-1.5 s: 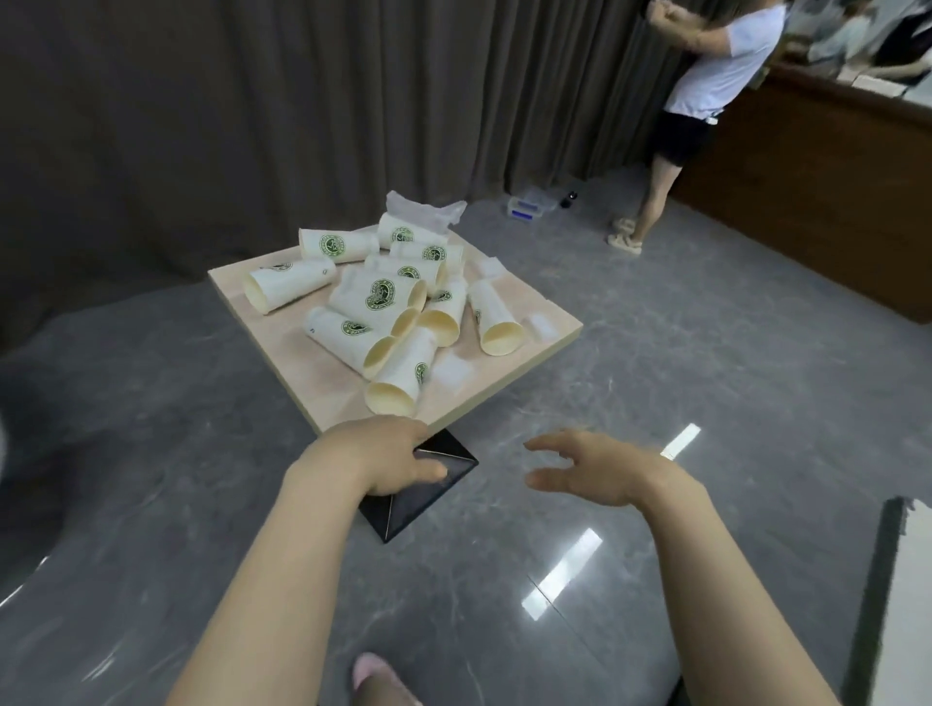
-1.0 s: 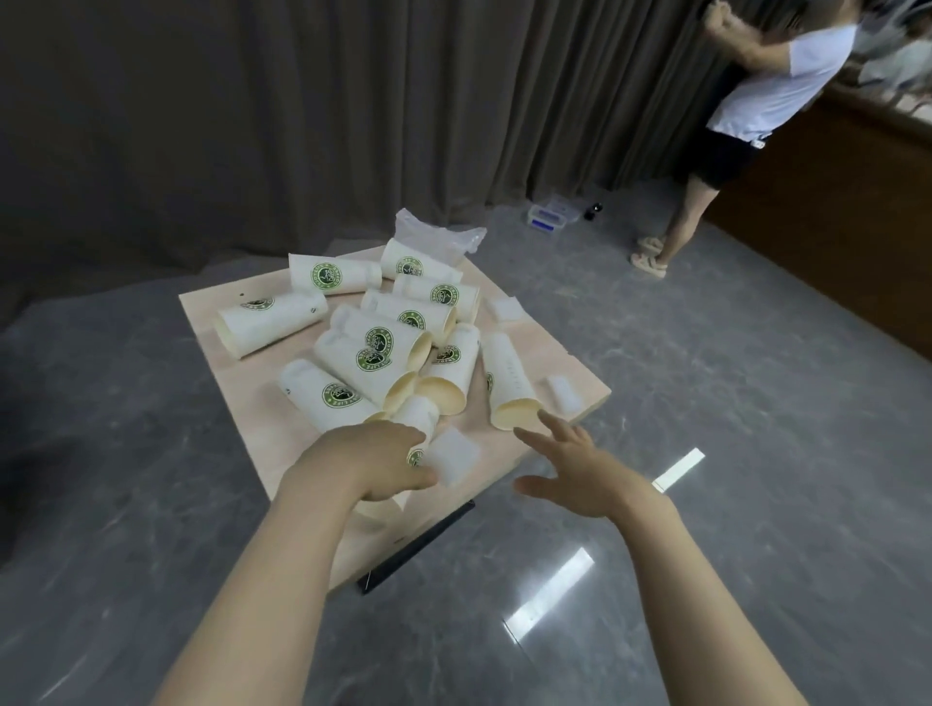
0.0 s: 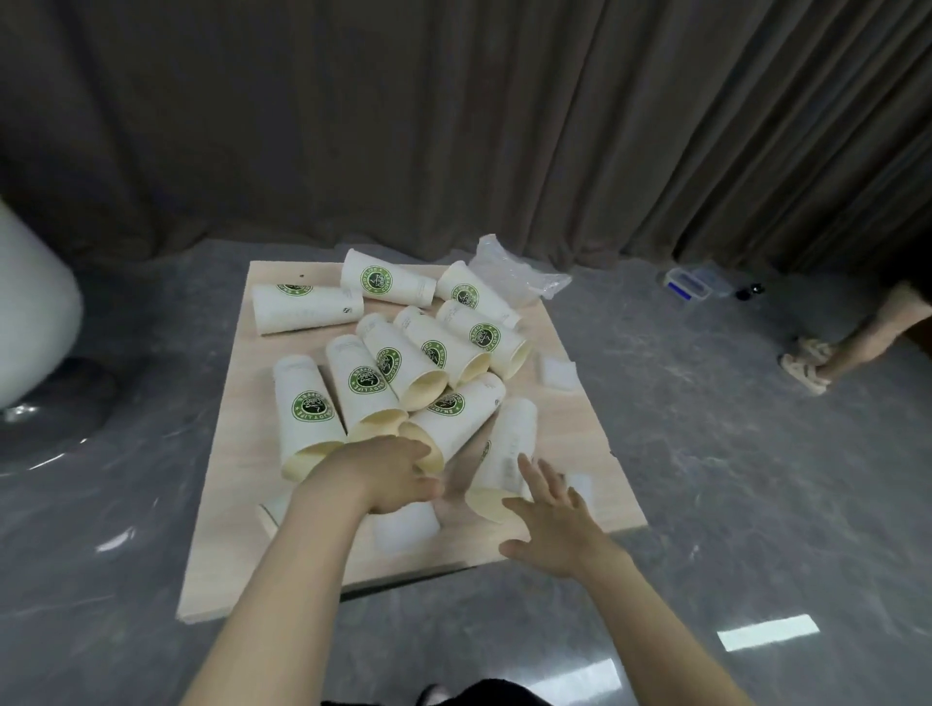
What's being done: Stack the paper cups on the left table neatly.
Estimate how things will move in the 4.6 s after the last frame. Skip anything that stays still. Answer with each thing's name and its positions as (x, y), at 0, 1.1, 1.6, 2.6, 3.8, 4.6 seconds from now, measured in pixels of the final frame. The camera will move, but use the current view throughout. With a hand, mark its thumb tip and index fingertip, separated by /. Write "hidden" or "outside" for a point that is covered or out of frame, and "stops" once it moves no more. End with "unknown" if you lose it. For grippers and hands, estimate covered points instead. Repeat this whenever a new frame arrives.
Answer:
white paper cup with green logo: (505, 454) (527, 478) (414, 506) (301, 562) (314, 510) (253, 554)
white paper cup with green logo: (456, 418) (456, 418) (456, 418) (469, 426) (400, 329) (278, 419)
left hand: (446, 482)/(429, 455) (518, 518)/(528, 403) (469, 494)/(413, 376) (364, 478)/(316, 400) (388, 423)/(322, 317) (316, 441)/(198, 336)
right hand: (503, 540)/(503, 497) (547, 516)/(548, 445) (480, 470)/(470, 425) (457, 465)/(422, 411) (417, 290)/(435, 261) (271, 453)/(272, 397)

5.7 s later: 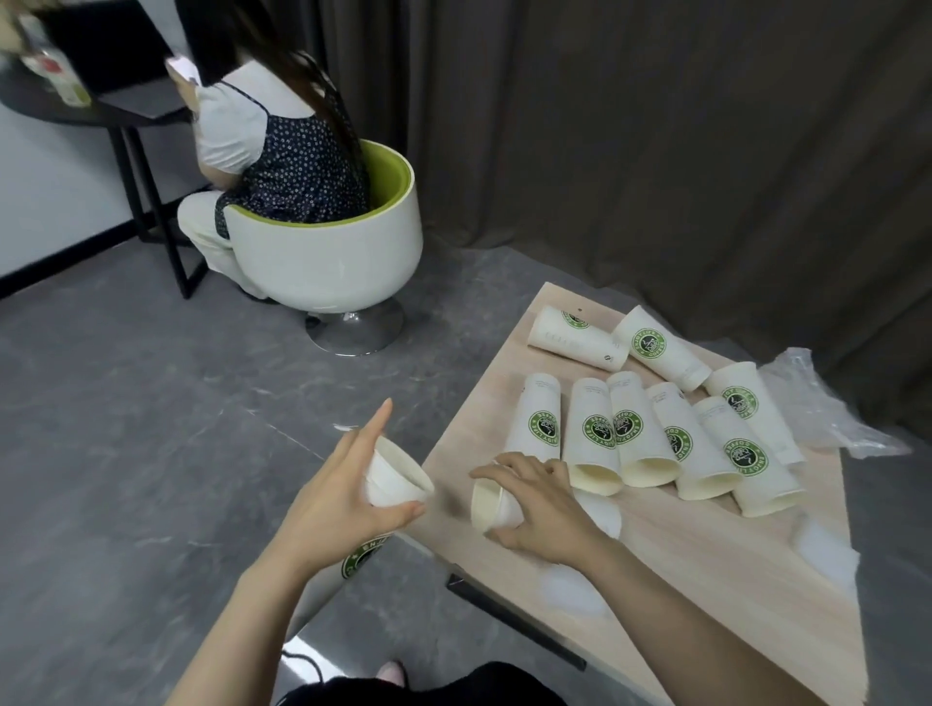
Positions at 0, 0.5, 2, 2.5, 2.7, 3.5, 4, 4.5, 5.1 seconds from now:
white paper cup with green logo: (349, 556) (452, 519) (451, 529) (417, 514) (413, 500) (413, 509) (437, 485) stops
white paper cup with green logo: (542, 509) (631, 412) (524, 436) hidden hidden hidden hidden hidden hidden
white paper cup with green logo: (536, 421) (536, 421) (536, 421) (536, 421) (536, 421) (536, 421) (547, 411) (552, 408) (556, 380)
left hand: (424, 506)/(387, 396) (526, 487)/(507, 369) (537, 495)/(503, 370) (505, 471)/(473, 367) (492, 454)/(457, 356) (474, 448)/(422, 360) (497, 430)/(453, 343) (501, 430)/(458, 343) (508, 439)/(469, 347)
right hand: (489, 528)/(470, 470) (620, 412)/(662, 349) (526, 464)/(529, 446) (507, 462)/(526, 425) (528, 488)/(543, 440) (533, 493)/(524, 448) (556, 438)/(564, 379) (545, 427)/(542, 395) (569, 398)/(560, 383)

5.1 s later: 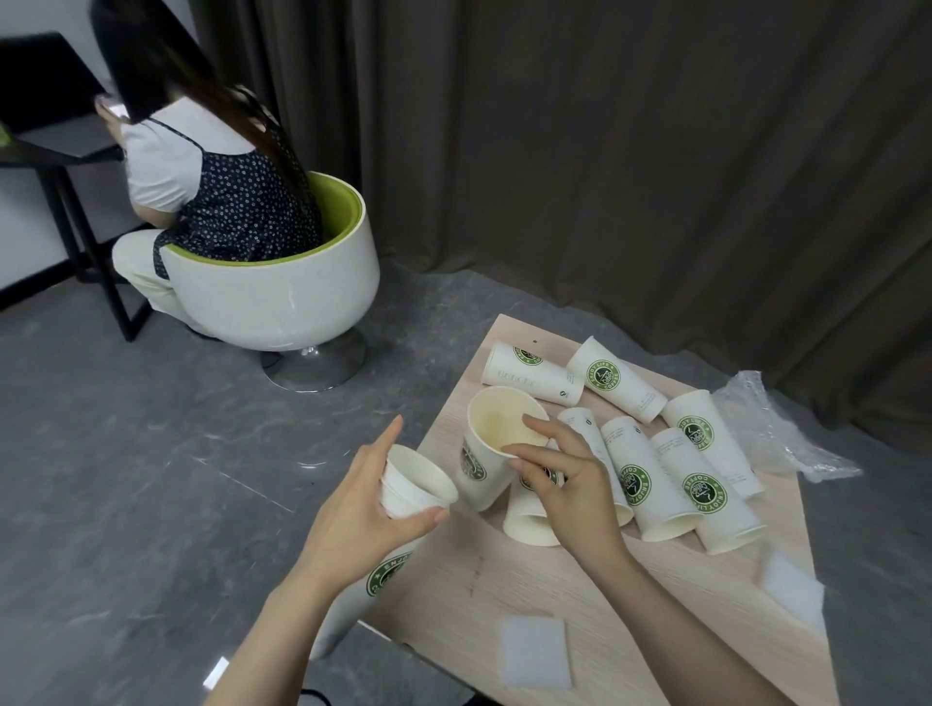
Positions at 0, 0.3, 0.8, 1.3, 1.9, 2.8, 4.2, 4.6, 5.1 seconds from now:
white paper cup with green logo: (371, 579) (375, 583) (372, 588) (380, 577) (401, 569) (349, 562) (412, 532) (429, 531) (397, 464)
white paper cup with green logo: (495, 444) (504, 412) (494, 411) (486, 435) (461, 453) hidden hidden hidden hidden
white paper cup with green logo: (532, 509) (532, 509) (532, 509) (532, 509) (532, 509) (532, 509) (579, 448) (580, 439) (563, 398)
left hand: (446, 514)/(399, 412) (453, 522)/(410, 417) (451, 526)/(411, 420) (457, 520)/(416, 410) (486, 516)/(449, 394) (435, 509)/(405, 398) (495, 497)/(477, 393) (510, 496)/(493, 395) (528, 482)/(529, 384)
right hand: (512, 459)/(500, 447) (544, 429)/(543, 413) (555, 423)/(553, 399) (552, 429)/(550, 408) (501, 469)/(490, 453) (479, 519)/(499, 477) (620, 479)/(630, 441) (622, 460)/(627, 424) (577, 440)/(573, 411)

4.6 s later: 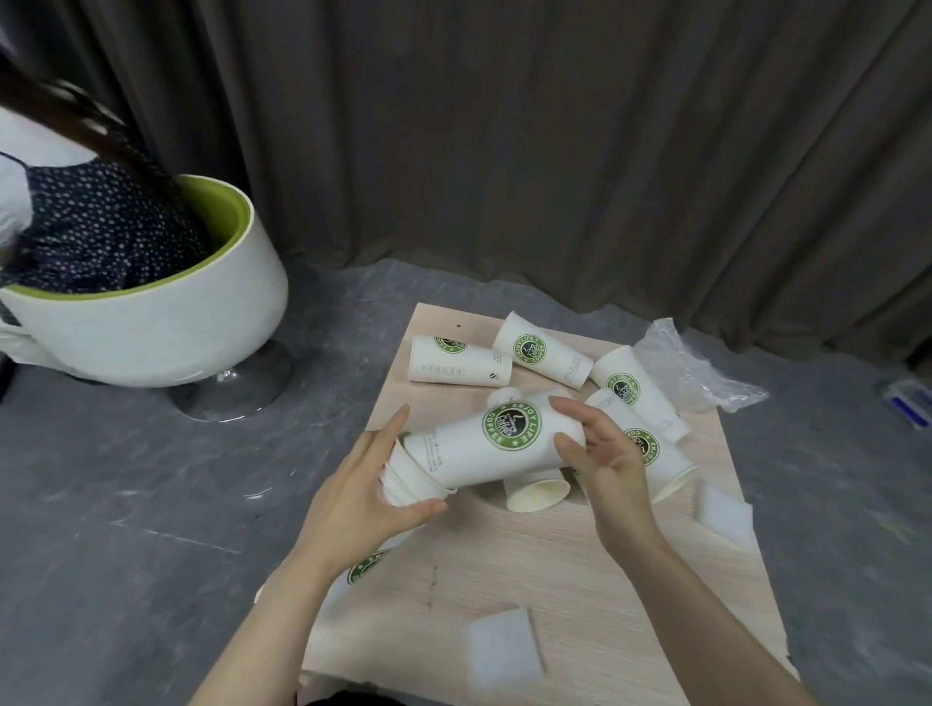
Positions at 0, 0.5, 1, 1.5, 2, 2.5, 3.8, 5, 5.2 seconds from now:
white paper cup with green logo: (360, 568) (312, 501) (316, 520) (392, 538) (386, 539) (391, 536) (390, 553) (428, 553) (427, 558)
white paper cup with green logo: (495, 441) (470, 400) (433, 418) hidden hidden hidden hidden hidden hidden
white paper cup with green logo: (533, 483) (533, 483) (533, 483) (533, 483) (526, 432) (545, 415) (523, 434) hidden hidden
left hand: (445, 505)/(408, 401) (462, 485)/(446, 381) (473, 483)/(444, 377) (488, 481)/(453, 392) (471, 488)/(440, 396) (472, 486)/(443, 394) (498, 515)/(473, 405) (515, 495)/(480, 390) (519, 504)/(487, 396)
right hand: (552, 441)/(551, 404) (505, 429)/(495, 401) (448, 454)/(419, 429) (527, 462)/(527, 435) (531, 486)/(528, 461) (557, 451)/(558, 428) (562, 439)/(554, 400) (592, 480)/(604, 451) (593, 480)/(601, 450)

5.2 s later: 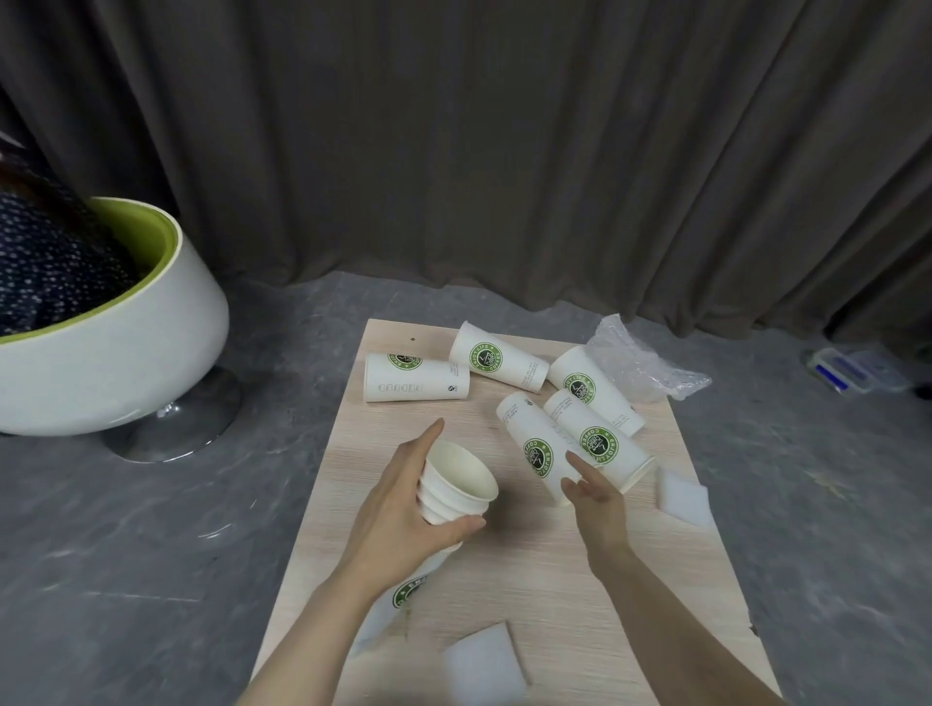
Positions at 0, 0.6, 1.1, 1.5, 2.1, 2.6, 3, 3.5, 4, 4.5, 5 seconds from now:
white paper cup with green logo: (396, 597) (386, 610) (392, 611) (398, 605) (412, 602) (422, 591) (423, 596) (420, 599) (406, 599) (401, 603) (354, 600)
white paper cup with green logo: (540, 445) (536, 446) (544, 419) (541, 444) (501, 476) hidden hidden hidden hidden hidden hidden
white paper cup with green logo: (599, 441) (599, 441) (599, 441) (599, 441) (599, 441) (599, 441) (601, 439) (605, 448) (592, 424) (571, 442) (506, 483)
left hand: (486, 525)/(444, 418) (480, 540)/(438, 429) (487, 538)/(444, 425) (491, 532)/(441, 419) (510, 542)/(474, 424) (517, 522)/(481, 421) (528, 540)/(493, 427) (524, 540)/(490, 429) (517, 535)/(479, 425) (510, 536)/(467, 423) (513, 544)/(470, 431)
right hand: (558, 484)/(563, 454) (550, 471)/(567, 438) (598, 433)/(605, 391) (601, 436)/(600, 398) (510, 496)/(493, 447) (550, 469)/(555, 427) (615, 482)/(614, 456) (612, 485)/(615, 459) (641, 440)/(658, 396) (632, 438)/(634, 400) (535, 490)/(520, 462)

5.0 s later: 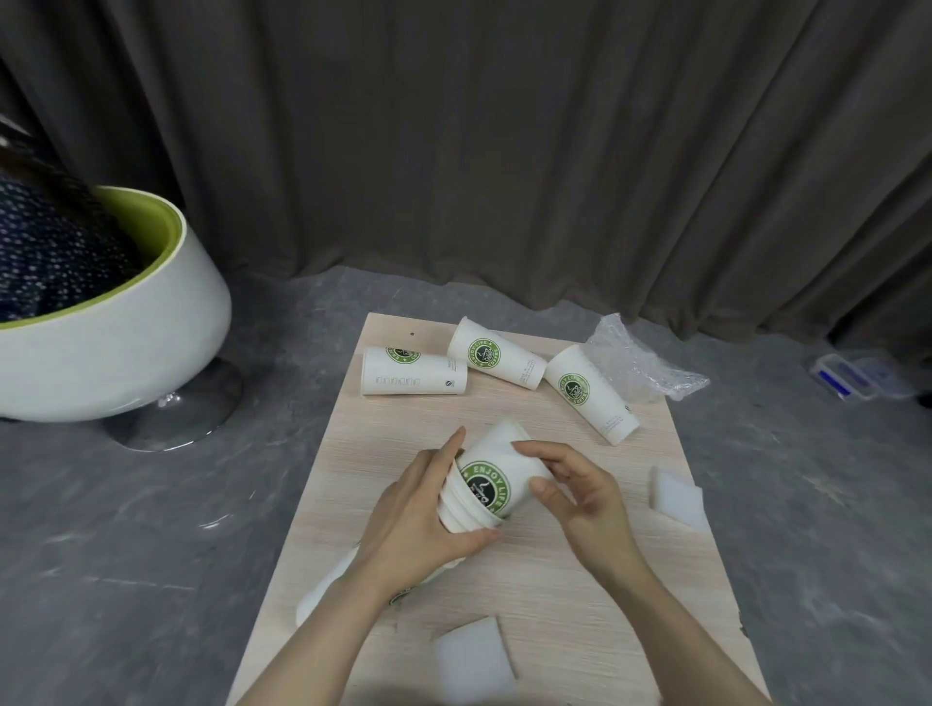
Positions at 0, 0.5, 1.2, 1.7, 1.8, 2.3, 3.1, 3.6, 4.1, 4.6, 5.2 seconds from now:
white paper cup with green logo: (342, 587) (315, 568) (327, 510) (253, 480) (228, 482) (189, 516) (254, 526) (304, 526) (314, 521) (309, 481) (364, 445)
white paper cup with green logo: (495, 475) (387, 443) hidden hidden hidden hidden hidden hidden hidden hidden hidden
white paper cup with green logo: (414, 373) (414, 373) (414, 373) (414, 373) (414, 373) (409, 368) (429, 413) (478, 359) (444, 385) (447, 395) hidden
left hand: (502, 536)/(463, 424) (487, 521)/(449, 411) (480, 484)/(464, 385) (397, 423)/(373, 352) (377, 417)/(352, 352) (334, 421)/(290, 368) (359, 439)/(322, 375) (414, 444)/(383, 369) (428, 455)/(396, 370) (453, 432)/(411, 345) (438, 373)/(399, 308)
right hand: (526, 484)/(511, 455) (469, 497)/(446, 467) (470, 461)/(451, 422) (386, 408)/(363, 375) (365, 402)/(345, 371) (368, 382)/(352, 349) (394, 396)/(410, 348) (455, 333)/(504, 285) (438, 371)/(470, 336) (428, 402)/(439, 384) (468, 347)/(482, 327)

